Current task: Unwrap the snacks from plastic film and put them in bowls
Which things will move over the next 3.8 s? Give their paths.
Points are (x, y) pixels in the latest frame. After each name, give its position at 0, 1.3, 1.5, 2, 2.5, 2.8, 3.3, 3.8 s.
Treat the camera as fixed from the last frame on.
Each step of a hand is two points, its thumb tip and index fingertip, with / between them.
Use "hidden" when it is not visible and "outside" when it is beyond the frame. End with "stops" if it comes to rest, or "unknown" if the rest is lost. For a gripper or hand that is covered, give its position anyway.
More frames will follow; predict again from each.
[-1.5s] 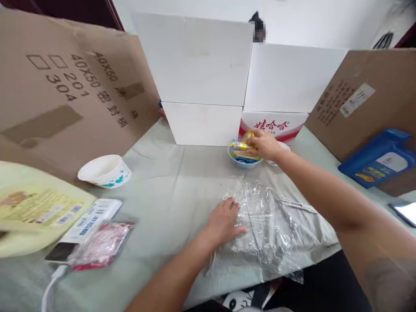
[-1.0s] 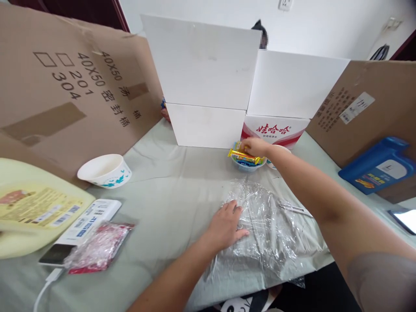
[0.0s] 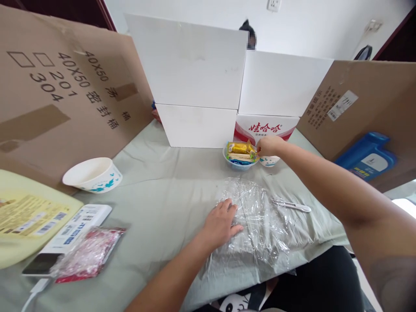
clear plastic film sheet: (251, 224) (237, 219) (238, 226) (237, 230) (239, 227) (245, 229) (244, 224) (243, 199)
left hand: (240, 227)/(237, 209) (238, 226)/(239, 210) (255, 254)/(259, 223) (255, 260)/(258, 225) (257, 261)/(258, 224) (245, 236)/(240, 208) (229, 220)/(231, 216) (211, 206)/(222, 200)
right hand: (258, 157)/(259, 153) (251, 197)/(252, 192) (252, 195)/(252, 195) (259, 201)/(260, 198) (263, 178)/(259, 177) (259, 216)/(257, 204) (262, 233)/(255, 198) (268, 193)/(266, 193)

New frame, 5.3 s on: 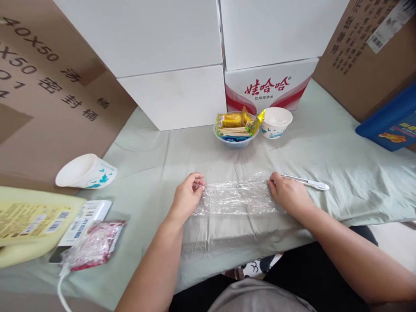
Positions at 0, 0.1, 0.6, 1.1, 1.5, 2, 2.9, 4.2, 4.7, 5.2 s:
left hand: (203, 187)/(203, 177) (201, 186)/(202, 177) (208, 196)/(204, 191) (206, 187)/(200, 180) (203, 194)/(201, 187) (202, 193)/(198, 194) (209, 188)/(210, 182) (204, 181)/(202, 179) (205, 183)/(204, 177) (228, 202)/(231, 192)
right hand: (271, 181)/(274, 183) (272, 181)/(275, 184) (271, 182)/(275, 184) (271, 182)/(275, 184) (272, 182)/(275, 184) (272, 182)/(274, 184) (241, 234)/(229, 207) unknown

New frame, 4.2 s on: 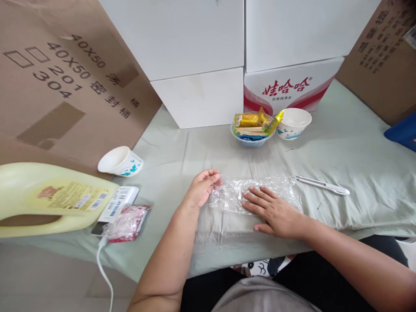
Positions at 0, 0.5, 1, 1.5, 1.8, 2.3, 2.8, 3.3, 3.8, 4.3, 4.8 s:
clear plastic film sheet: (252, 193) (251, 193) (253, 193) (253, 189) (252, 188) (247, 194) (241, 191) (240, 189) (237, 206) (246, 199) (243, 193)
left hand: (221, 175)/(218, 174) (221, 178)/(219, 173) (242, 197)/(245, 189) (233, 204)/(231, 183) (223, 213)/(223, 213) (213, 197)/(212, 198) (204, 184)/(204, 181) (204, 183)/(201, 180) (272, 230)/(273, 235) (239, 190)/(235, 194) (238, 186)/(231, 179)

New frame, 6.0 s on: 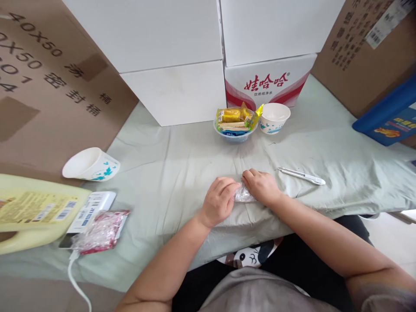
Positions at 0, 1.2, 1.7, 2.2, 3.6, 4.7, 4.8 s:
clear plastic film sheet: (242, 193) (278, 115) hidden hidden hidden hidden hidden
red snack packet: (103, 232) (103, 232) (103, 232) (199, 194) (246, 176) (249, 178) (250, 177)
clear plastic film wrapper: (99, 232) (99, 232) (99, 232) (198, 195) (246, 177) (250, 173) (251, 171)
left hand: (233, 193)/(243, 186) (231, 188)/(233, 189) (194, 189)/(195, 181) (195, 203)/(194, 186) (243, 182)/(240, 171) (227, 175)/(221, 176) (234, 182)/(229, 182)
right hand: (243, 177)/(246, 180) (274, 122)/(277, 117) (250, 179)/(249, 178) (250, 178)/(248, 178) (248, 186)/(249, 166) (259, 176)/(253, 173) (260, 171)/(253, 171)

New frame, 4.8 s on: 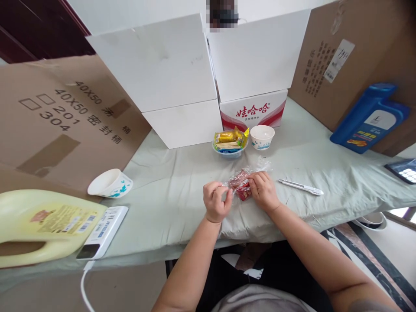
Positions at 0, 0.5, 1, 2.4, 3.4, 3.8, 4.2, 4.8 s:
red snack packet: (242, 185) (244, 186) (241, 189) (222, 132) (235, 134) stops
clear plastic film wrapper: (242, 180) (243, 180) (241, 184) (227, 192) (235, 184) (237, 199) (235, 191) (236, 191)
left hand: (229, 191)/(225, 190) (233, 178)/(234, 177) (240, 194)/(236, 179) (227, 136)/(219, 123) (239, 205)/(237, 195) (238, 220)/(241, 199) (209, 210)/(212, 198) (211, 186)/(212, 179)
right hand: (250, 180)/(245, 181) (254, 180)/(250, 175) (255, 180)/(250, 175) (250, 185)/(246, 187) (249, 198)/(247, 194) (243, 198)/(239, 195) (252, 191)/(250, 180) (254, 183)/(252, 174)

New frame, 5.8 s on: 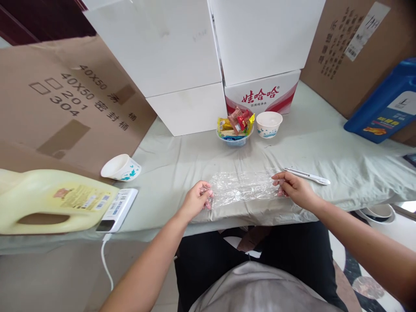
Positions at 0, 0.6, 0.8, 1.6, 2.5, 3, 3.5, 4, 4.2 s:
left hand: (214, 192)/(210, 189) (218, 184)/(218, 175) (248, 204)/(253, 197) (250, 206)/(255, 200) (249, 206)/(255, 201) (249, 206)/(255, 201) (249, 205)/(255, 198) (212, 208)/(218, 206) (211, 207)/(216, 206)
right hand: (278, 182)/(273, 179) (274, 184)/(267, 178) (268, 184)/(266, 177) (242, 185)/(241, 184) (238, 174)/(238, 173) (245, 186)/(238, 182) (267, 187)/(262, 175) (284, 209)/(275, 205) (285, 205)/(278, 205)

